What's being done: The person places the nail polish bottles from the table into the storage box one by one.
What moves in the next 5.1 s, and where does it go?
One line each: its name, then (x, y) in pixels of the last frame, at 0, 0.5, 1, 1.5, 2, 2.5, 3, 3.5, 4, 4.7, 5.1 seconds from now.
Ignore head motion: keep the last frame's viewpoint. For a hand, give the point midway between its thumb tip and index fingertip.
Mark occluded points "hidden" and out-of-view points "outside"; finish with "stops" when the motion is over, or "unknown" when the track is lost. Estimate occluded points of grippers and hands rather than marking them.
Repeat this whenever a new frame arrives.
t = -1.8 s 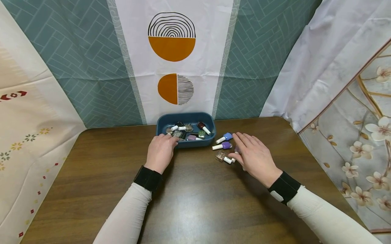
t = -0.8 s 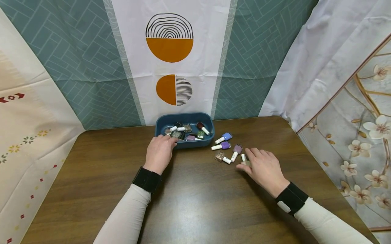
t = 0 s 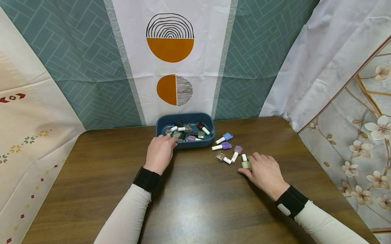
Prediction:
pale green nail polish bottle: (246, 162) (246, 162) (246, 162) (246, 162) (248, 162) (250, 162) (249, 161) (248, 159) (243, 156) (232, 149) (225, 143)
right hand: (243, 166) (244, 168) (244, 168) (245, 166) (249, 166) (251, 166) (249, 163) (247, 161) (242, 158) (232, 151) (227, 146)

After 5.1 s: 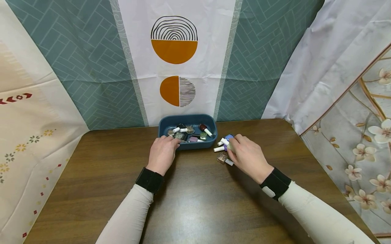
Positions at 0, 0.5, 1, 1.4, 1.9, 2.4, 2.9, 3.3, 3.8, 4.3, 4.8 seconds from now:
pale green nail polish bottle: (228, 144) (219, 135) (218, 133) (214, 130) (211, 128) (206, 126) (203, 125) (201, 126) stops
right hand: (229, 148) (220, 137) (219, 135) (215, 133) (212, 131) (208, 129) (205, 128) (203, 129) stops

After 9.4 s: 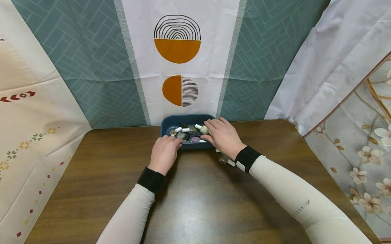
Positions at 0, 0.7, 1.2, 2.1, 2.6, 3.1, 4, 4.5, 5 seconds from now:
right hand: (202, 130) (212, 135) (221, 140) (223, 157) stops

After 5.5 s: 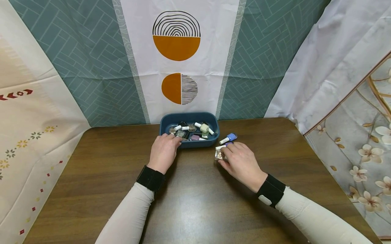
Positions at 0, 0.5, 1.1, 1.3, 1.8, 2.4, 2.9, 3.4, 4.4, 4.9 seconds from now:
bronze glitter nail polish bottle: (220, 155) (219, 154) (218, 150) (218, 149) (216, 147) (213, 145) (211, 140) (209, 136) (206, 130) (204, 128)
right hand: (219, 157) (218, 155) (218, 152) (217, 151) (216, 148) (212, 144) (210, 139) (208, 137) (205, 129) (203, 129)

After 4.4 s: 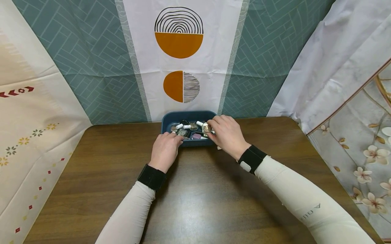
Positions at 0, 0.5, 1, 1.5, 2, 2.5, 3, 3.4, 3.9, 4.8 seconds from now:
bronze glitter nail polish bottle: (208, 129) (205, 127) (202, 127) (201, 128) (199, 130) (198, 132) stops
right hand: (207, 128) (205, 128) (201, 128) (201, 129) (198, 131) (197, 134) (198, 137) (198, 137) (198, 136) (198, 129)

